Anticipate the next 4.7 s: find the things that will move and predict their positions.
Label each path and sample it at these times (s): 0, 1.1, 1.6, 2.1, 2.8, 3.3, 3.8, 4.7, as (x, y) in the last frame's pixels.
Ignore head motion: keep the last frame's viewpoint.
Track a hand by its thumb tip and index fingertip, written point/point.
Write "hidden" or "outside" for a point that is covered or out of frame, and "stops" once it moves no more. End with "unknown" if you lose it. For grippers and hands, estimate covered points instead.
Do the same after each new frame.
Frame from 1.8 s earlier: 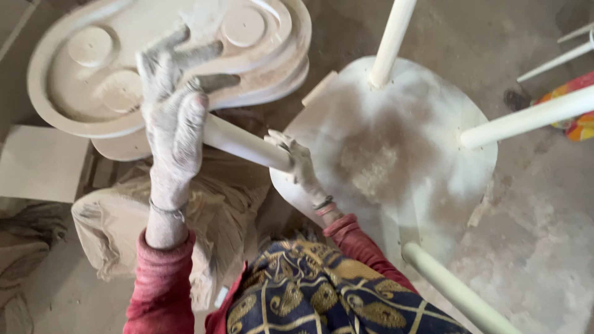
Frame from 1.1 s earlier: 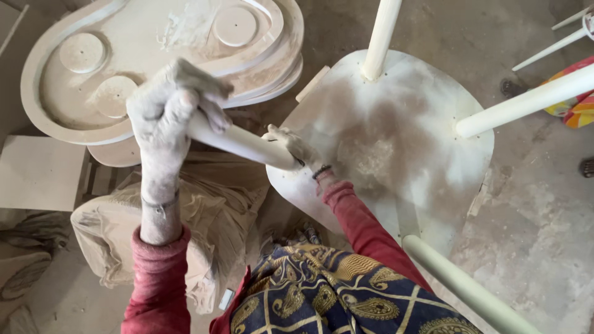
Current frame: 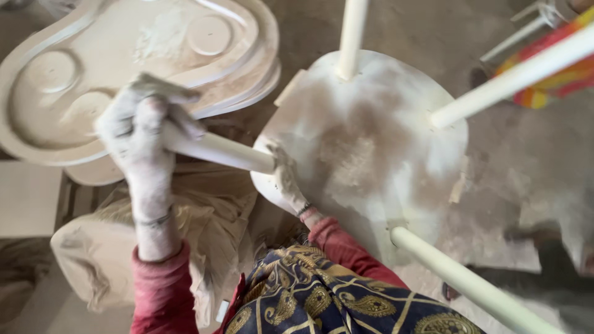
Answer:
folded grey sandpaper: hidden hidden (274, 150) (284, 163) (297, 180) (251, 190) hidden hidden
left hand: (151, 99)/(178, 106) (153, 95)/(184, 94) (157, 97)/(188, 93) (136, 109)/(178, 61) (239, 186)/(243, 179) (255, 201)/(250, 179) (219, 121)/(154, 107) (246, 130)/(226, 129)
right hand: (275, 146)/(264, 142) (243, 148)/(248, 129) (270, 145)/(266, 133) (216, 132)/(214, 107) (306, 152)/(288, 146) (314, 143)/(302, 133) (289, 151)/(283, 153) (289, 152)/(285, 142)

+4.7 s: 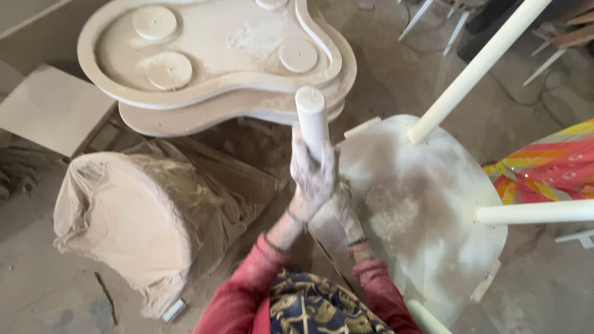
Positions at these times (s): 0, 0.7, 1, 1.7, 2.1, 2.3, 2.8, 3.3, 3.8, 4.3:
folded grey sandpaper: hidden (319, 168) (325, 87) (311, 88) (302, 88) (304, 87) (308, 83) (313, 78) hidden hidden
left hand: (333, 145)/(328, 136) (340, 157)/(311, 147) (342, 101)/(330, 87) (338, 139)/(294, 118) (336, 88)/(302, 61) (340, 144)/(320, 127) (320, 134)/(304, 80) (307, 129)/(303, 61) (323, 140)/(303, 102) (341, 163)/(301, 128)
right hand: (331, 183)/(331, 172) (329, 172)/(335, 158) (333, 174)/(337, 161) (333, 174)/(333, 162) (335, 172)/(329, 164) (328, 179)/(328, 167) (332, 177)/(316, 179) (334, 176)/(315, 180) (328, 179)/(326, 170) (327, 180)/(327, 169)

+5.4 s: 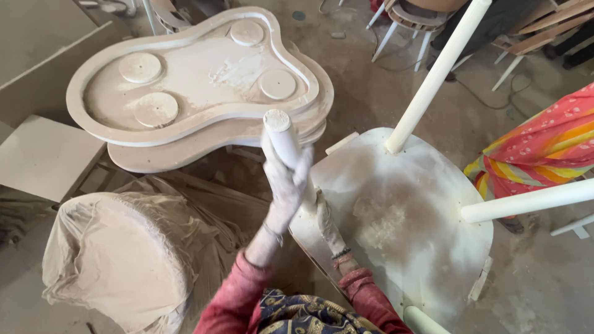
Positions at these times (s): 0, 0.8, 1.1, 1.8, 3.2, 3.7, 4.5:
left hand: (309, 148)/(268, 122) (308, 137)/(289, 126) (310, 134)/(289, 113) (310, 136)/(290, 114) (310, 137)/(288, 117) (310, 138)/(288, 114) (311, 164)/(289, 146)
right hand: (308, 195)/(305, 193) (317, 192)/(300, 198) (316, 192)/(300, 197) (314, 193)/(302, 196) (316, 192)/(301, 197) (316, 192)/(301, 195) (309, 198)/(315, 182)

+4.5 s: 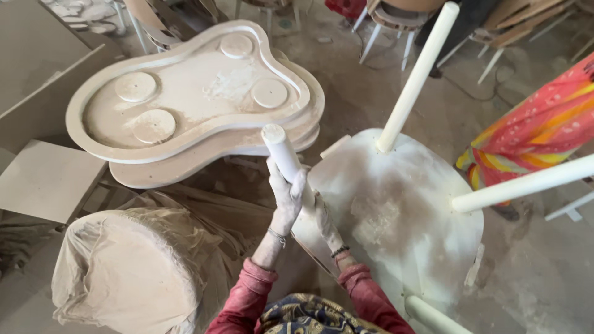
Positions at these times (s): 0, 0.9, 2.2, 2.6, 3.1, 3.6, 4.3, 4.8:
folded grey sandpaper: hidden (277, 104) hidden hidden hidden (285, 112) (303, 129) (305, 133)
left hand: (307, 168)/(286, 153) (301, 113)/(277, 80) (306, 120)/(269, 96) (316, 168)/(288, 142) (297, 169)/(310, 157) (263, 111)/(299, 107) (293, 136)/(320, 137) (296, 128)/(317, 129)
right hand: (308, 201)/(313, 185) (321, 185)/(303, 187) (323, 186)/(318, 177) (313, 190)/(307, 186) (321, 189)/(315, 181) (321, 193)/(305, 198) (320, 194)/(306, 199) (299, 204)/(307, 195)

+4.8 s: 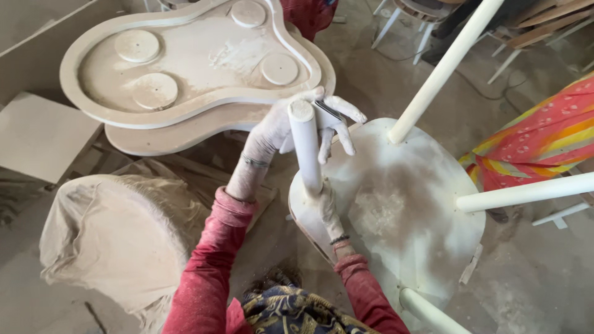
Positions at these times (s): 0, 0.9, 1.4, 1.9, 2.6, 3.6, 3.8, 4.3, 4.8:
folded grey sandpaper: (326, 114) (316, 127) (299, 107) (297, 97) (285, 86) (274, 97) (272, 99) (287, 167) (290, 168)
left hand: (318, 107)/(339, 112) (291, 120)/(321, 118) (278, 107)/(298, 108) (275, 84)/(316, 90) (256, 86)/(299, 80) (286, 155)/(292, 140) (260, 125)/(261, 83) (313, 159)/(291, 140) (315, 159)/(290, 141)
right hand: (303, 188)/(312, 179) (313, 183)/(320, 171) (319, 175)/(307, 172) (319, 173)/(307, 177) (321, 168)/(309, 171) (298, 186)/(305, 176) (319, 178)/(314, 170) (316, 174)/(306, 175) (316, 174)/(312, 168)

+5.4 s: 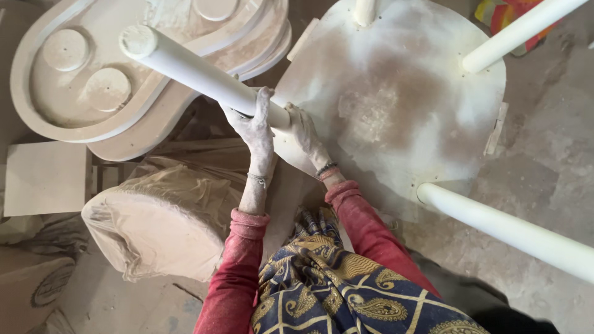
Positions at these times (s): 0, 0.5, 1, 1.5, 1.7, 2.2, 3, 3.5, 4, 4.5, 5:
folded grey sandpaper: (245, 113) hidden hidden hidden hidden hidden hidden hidden hidden (191, 8) hidden
left hand: (266, 88)/(228, 76) (262, 75)/(205, 82) (232, 52)/(177, 58) (221, 46)/(183, 23) (271, 87)/(251, 62) (244, 71)/(230, 43) (268, 74)/(237, 52) (288, 96)/(228, 75) (278, 81)/(225, 63) (225, 34)/outside (281, 95)/(268, 82)
right hand: (280, 121)/(285, 98) (293, 108)/(288, 95) (295, 111)/(292, 93) (300, 101)/(289, 106) (287, 116)/(291, 100) (296, 105)/(291, 91) (295, 97)/(287, 96) (298, 102)/(295, 94) (305, 95)/(296, 88) (304, 100)/(304, 84) (312, 102)/(313, 85)

